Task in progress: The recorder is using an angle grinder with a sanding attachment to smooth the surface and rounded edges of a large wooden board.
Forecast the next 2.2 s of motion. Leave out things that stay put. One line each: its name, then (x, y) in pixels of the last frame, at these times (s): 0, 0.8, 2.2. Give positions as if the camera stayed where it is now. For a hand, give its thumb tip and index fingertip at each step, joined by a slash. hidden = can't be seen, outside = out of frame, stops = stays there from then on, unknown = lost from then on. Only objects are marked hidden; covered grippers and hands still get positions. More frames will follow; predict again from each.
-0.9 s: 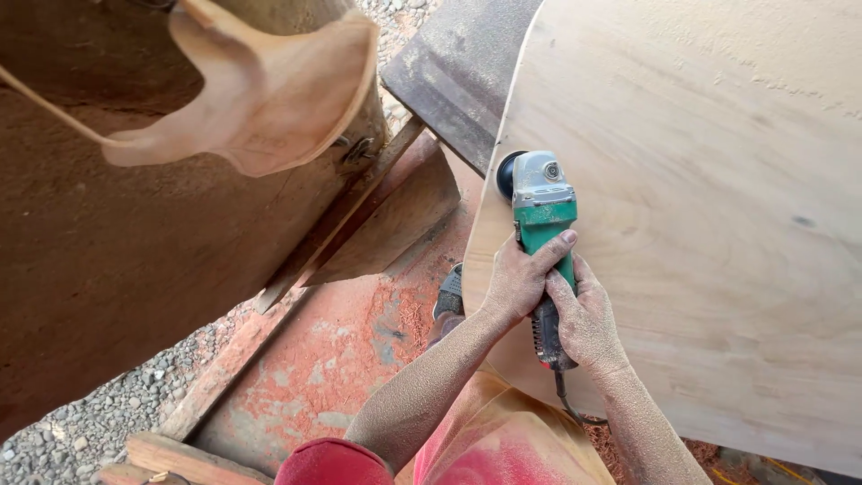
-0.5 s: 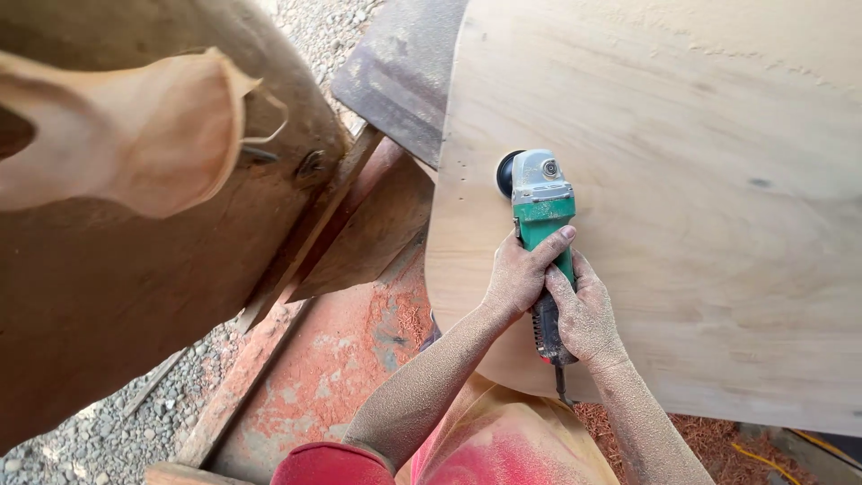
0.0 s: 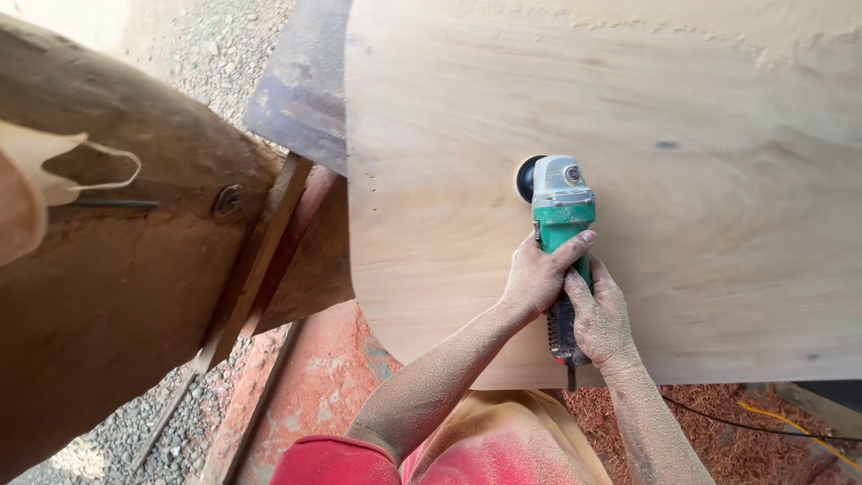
green and silver angle grinder: (563, 232) (627, 229) (558, 277)
left hand: (588, 236)/(575, 238) (660, 240)/(639, 240) (575, 292)/(561, 289)
right hand: (569, 272)/(567, 255) (632, 263)/(624, 254) (563, 313)/(562, 294)

